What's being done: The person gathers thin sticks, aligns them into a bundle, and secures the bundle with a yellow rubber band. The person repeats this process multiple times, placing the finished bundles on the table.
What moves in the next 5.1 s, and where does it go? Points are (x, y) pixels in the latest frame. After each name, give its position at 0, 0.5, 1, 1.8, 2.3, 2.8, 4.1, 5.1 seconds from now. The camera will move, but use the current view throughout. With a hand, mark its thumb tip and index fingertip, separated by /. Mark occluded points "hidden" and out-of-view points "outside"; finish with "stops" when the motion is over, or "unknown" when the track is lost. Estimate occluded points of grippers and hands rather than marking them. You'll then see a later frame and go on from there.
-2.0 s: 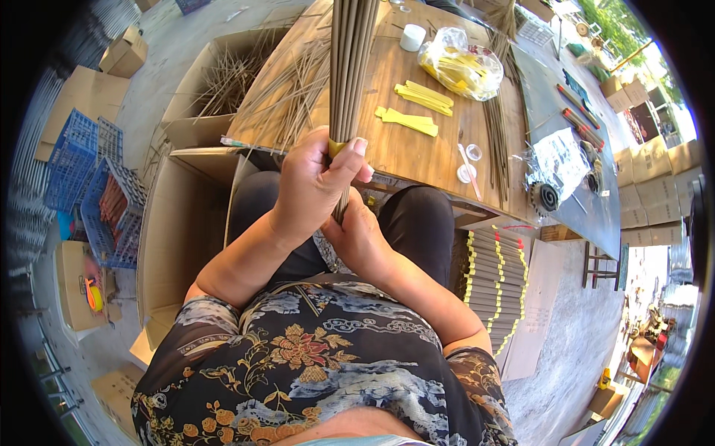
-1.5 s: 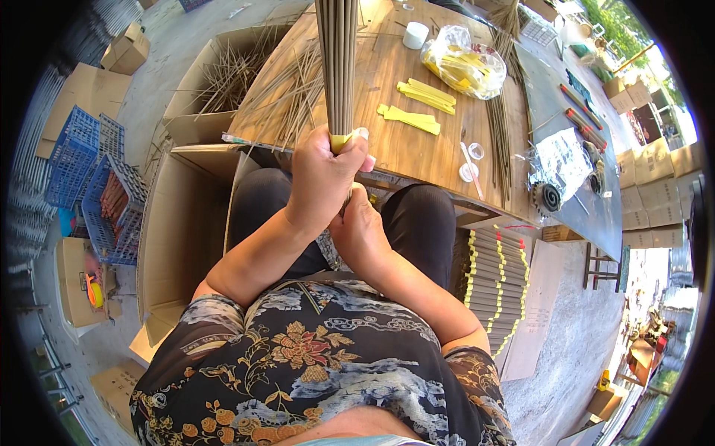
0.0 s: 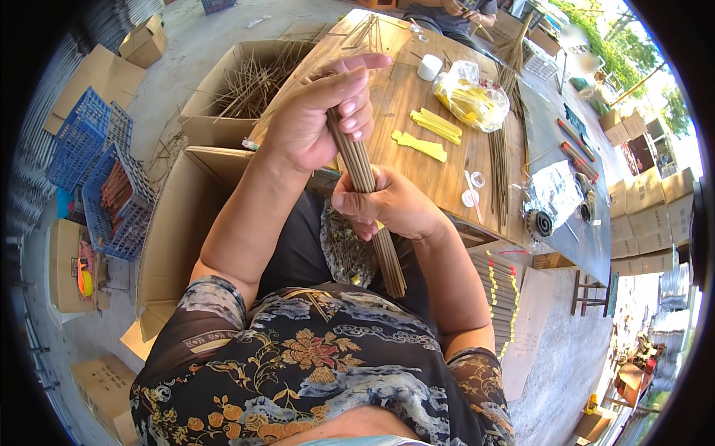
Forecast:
bundle of thin brown sticks with a yellow band: (364, 184) (358, 177) (350, 186) (350, 187) (350, 188) (352, 174) (352, 187) (354, 183)
left hand: (359, 69)/(387, 63) (367, 73)/(372, 65) (353, 81)/(369, 80) (361, 93)/(367, 80) (360, 87)/(378, 86) (366, 101)/(351, 72) (365, 109)/(370, 89) (376, 120)/(375, 109)
right hand: (335, 198)/(343, 207) (331, 163)/(337, 169) (321, 187)/(326, 194) (323, 183)/(328, 182) (317, 183)/(324, 189) (334, 169)/(338, 160) (329, 190)/(333, 189) (336, 183)/(339, 164)

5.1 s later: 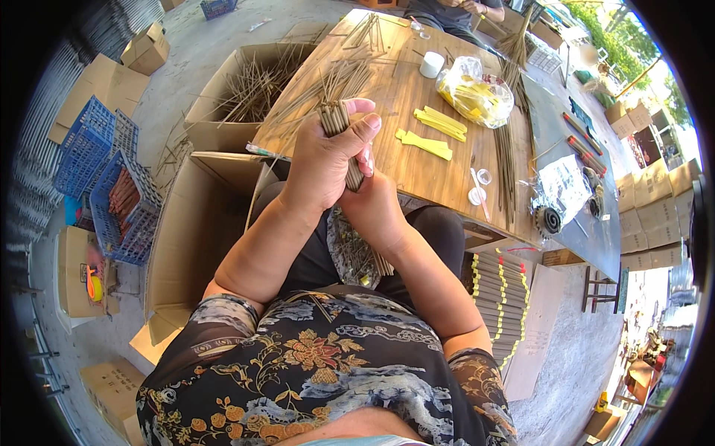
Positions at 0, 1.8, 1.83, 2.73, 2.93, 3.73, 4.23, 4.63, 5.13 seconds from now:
bundle of thin brown sticks with a yellow band: (355, 184) (354, 184) (354, 181) (355, 179) (354, 184) (353, 180) (359, 180) (338, 102) outside
left hand: (374, 120)/(373, 109) (370, 101)/(370, 86) (371, 101)/(368, 84) (360, 96)/(361, 82) (356, 92)/(364, 82) (361, 92)/(356, 83) (386, 121)/(367, 97) (393, 80)/(360, 31) unknown
right hand: (338, 185)/(340, 165) (336, 186)/(334, 174) (340, 181)/(339, 168) (343, 180)/(347, 171) (333, 186)/(336, 177) (337, 179)/(340, 168) (336, 177)/(342, 156) (352, 178)/(372, 135) (258, 211)/(220, 219)

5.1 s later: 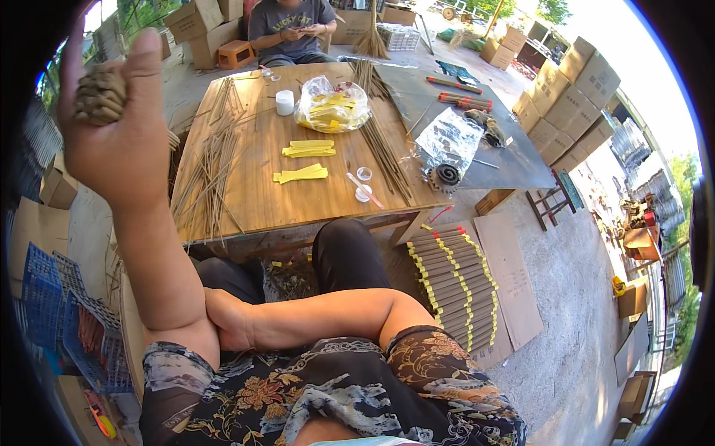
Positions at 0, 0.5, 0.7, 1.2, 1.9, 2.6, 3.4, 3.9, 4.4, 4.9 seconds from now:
bundle of thin brown sticks with a yellow band: (112, 106) (188, 163) (186, 206) (208, 237) (200, 241) (204, 238) (220, 278) (214, 252) (239, 228) (206, 229)
left hand: (163, 41)/(116, 23) (237, 119)/(210, 68) (232, 162)/(202, 113) (250, 215)/(234, 161) (242, 214)/(235, 157) (245, 210)/(236, 160) (263, 238)/(258, 205) (239, 197)/(231, 174) (252, 167)/(236, 145) (242, 180)/(230, 162)
right hand: (180, 291)/(158, 309) (200, 293)/(190, 314) (263, 208)/(257, 198) (261, 212)/(257, 196) (265, 203)/(267, 195) (266, 208)/(269, 206) (274, 208)/(270, 201) (249, 231)/(246, 213) (224, 248)/(228, 245) (246, 205)/(247, 181)

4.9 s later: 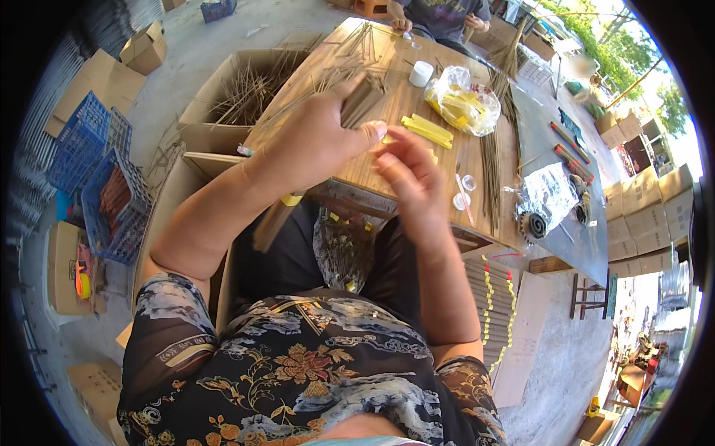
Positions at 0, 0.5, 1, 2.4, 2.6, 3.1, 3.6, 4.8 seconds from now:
bundle of thin brown sticks with a yellow band: (315, 162) (319, 237) (315, 249) (308, 248) (311, 249) (313, 251) (319, 248) (320, 248)
left hand: (386, 133)/(376, 106) (376, 222)/(371, 212) (361, 190)/(361, 229) (337, 186)/(351, 223) (341, 189)/(352, 224) (347, 195)/(362, 224) (350, 195)/(360, 224) (361, 208)/(359, 236)
right hand: (374, 160)/(382, 134) (373, 176)/(378, 185) (363, 178)/(362, 194) (366, 225)/(366, 209) (361, 245)/(350, 229) (373, 235)/(361, 222) (368, 236)/(368, 221) (367, 221)/(367, 201)

